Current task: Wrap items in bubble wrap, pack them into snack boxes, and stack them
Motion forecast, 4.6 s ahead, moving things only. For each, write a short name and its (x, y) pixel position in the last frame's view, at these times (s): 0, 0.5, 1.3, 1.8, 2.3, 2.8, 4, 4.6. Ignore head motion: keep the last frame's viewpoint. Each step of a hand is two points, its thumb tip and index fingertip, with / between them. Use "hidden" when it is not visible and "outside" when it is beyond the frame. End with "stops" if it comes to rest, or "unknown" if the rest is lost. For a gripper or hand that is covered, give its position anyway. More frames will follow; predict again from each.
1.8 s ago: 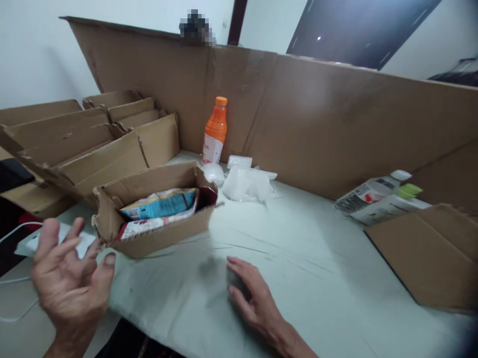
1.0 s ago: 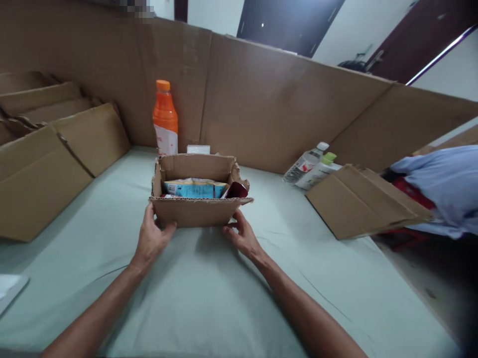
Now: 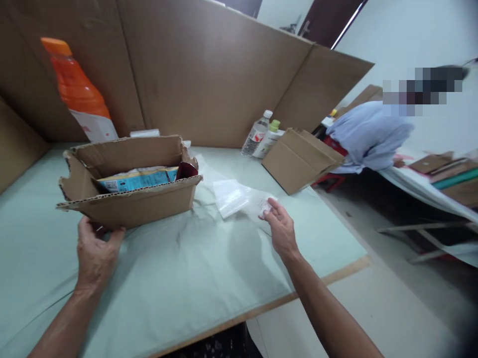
cardboard box with blue and white snack bags: (133, 186) (138, 186) (138, 169) stops
long bubble wrap strip: (254, 204) (254, 207) (254, 207) (254, 207) (222, 187) (241, 204) (221, 265) (217, 272)
small folded bubble wrap sheet: (229, 197) (233, 201) (229, 192) (236, 164) (206, 152) stops
left hand: (126, 224)/(105, 215) (123, 226)/(108, 223) (129, 219)/(105, 197) (125, 222)/(117, 209) (125, 221)/(122, 210) (127, 229)/(125, 215) (206, 318)/(212, 287) (203, 307)/(210, 281)
right hand: (261, 209)/(264, 199) (241, 220)/(237, 209) (217, 205)/(219, 188) (242, 161)/(237, 160) (233, 200)/(230, 194) (256, 229)/(247, 227) (225, 306)/(213, 302) (225, 298)/(217, 290)

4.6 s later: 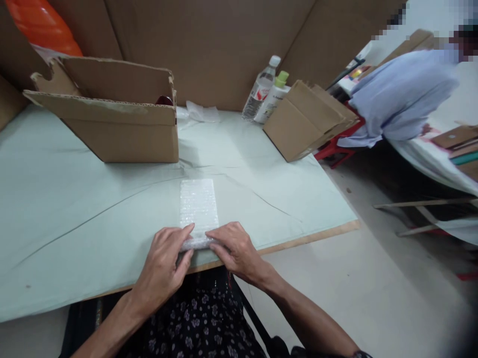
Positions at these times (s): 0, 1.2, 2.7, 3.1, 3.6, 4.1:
cardboard box with blue and white snack bags: (116, 112) (116, 112) (142, 191) (142, 190) (144, 183) (142, 188)
long bubble wrap strip: (199, 214) (192, 224) (262, 182) (164, 155) (162, 189) (172, 186)
left hand: (189, 247)/(196, 227) (177, 233)/(161, 211) (100, 244)/(123, 222) (71, 236)/(93, 222) (74, 232)/(92, 217) (70, 230)/(32, 206)
right hand: (210, 242)/(204, 235) (204, 229)/(198, 218) (259, 181)/(255, 178) (157, 147)/(153, 142) (152, 188)/(156, 187) (228, 194)/(226, 169)

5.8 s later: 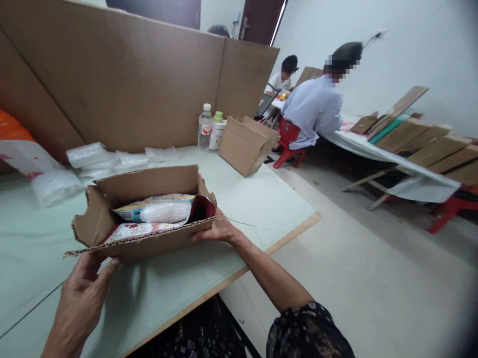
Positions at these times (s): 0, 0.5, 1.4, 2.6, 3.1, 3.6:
cardboard box with blue and white snack bags: (148, 219) (299, 196) (287, 176) (275, 179) (275, 179) (285, 178)
left hand: (122, 253)/(115, 236) (165, 263)/(164, 248) (157, 266)/(160, 257) (153, 267)/(159, 262) unknown

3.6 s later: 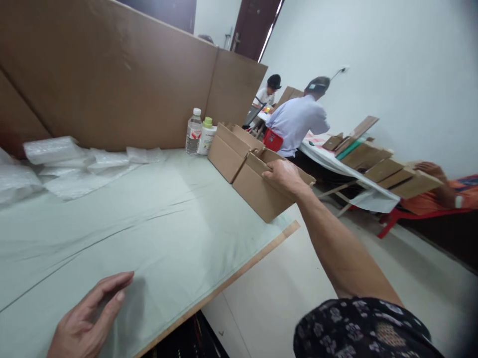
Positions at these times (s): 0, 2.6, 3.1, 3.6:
small folded bubble wrap sheet: (144, 155) (144, 155) (146, 178) (153, 216)
right hand: (266, 174)/(265, 174) (144, 169)/(136, 165) (158, 194)/(145, 194) (162, 226)/(164, 219)

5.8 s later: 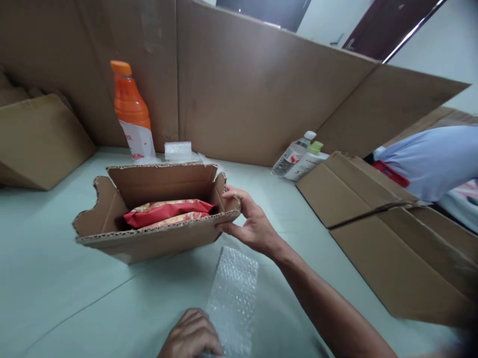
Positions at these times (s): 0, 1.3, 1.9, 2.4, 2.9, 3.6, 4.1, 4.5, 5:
cardboard box with red snack bags: (161, 216) (159, 232) (159, 232) (159, 232) (159, 232) (158, 218) (153, 213) (167, 219) (239, 231)
small folded bubble wrap sheet: (234, 298) (238, 328) (236, 326) (233, 323) (230, 354) (170, 190) (162, 198) (269, 251) (269, 251)
left hand: (215, 354)/outside outside/(222, 333) (209, 348)/(208, 312) (205, 340)/(205, 303) (199, 347)/(216, 302) (120, 259)/(81, 229) (120, 260)/(84, 236) (108, 270)/(93, 239) (178, 269)/(168, 233)
right hand: (215, 223)/(218, 192) (247, 356)/(238, 346) (243, 339)/(236, 327) (240, 311)/(239, 303) outside/(236, 298) (209, 188)/(207, 187) (198, 191)/(195, 197) (229, 234)/(228, 207) (267, 257)/(266, 246)

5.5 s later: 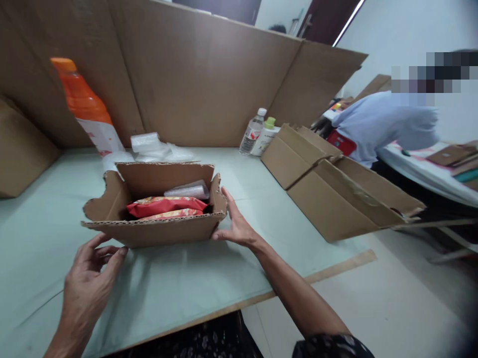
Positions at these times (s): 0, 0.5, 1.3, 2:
cardboard box with red snack bags: (161, 207) (249, 176) (264, 157) (223, 156)
left hand: (126, 246)/(111, 232) (180, 231)/(170, 212) (180, 235)/(183, 225) (111, 210)/(114, 194)
right hand: (209, 238)/(218, 187) (257, 198)/(279, 179) (250, 184)/(263, 168) (135, 216)/(130, 205)

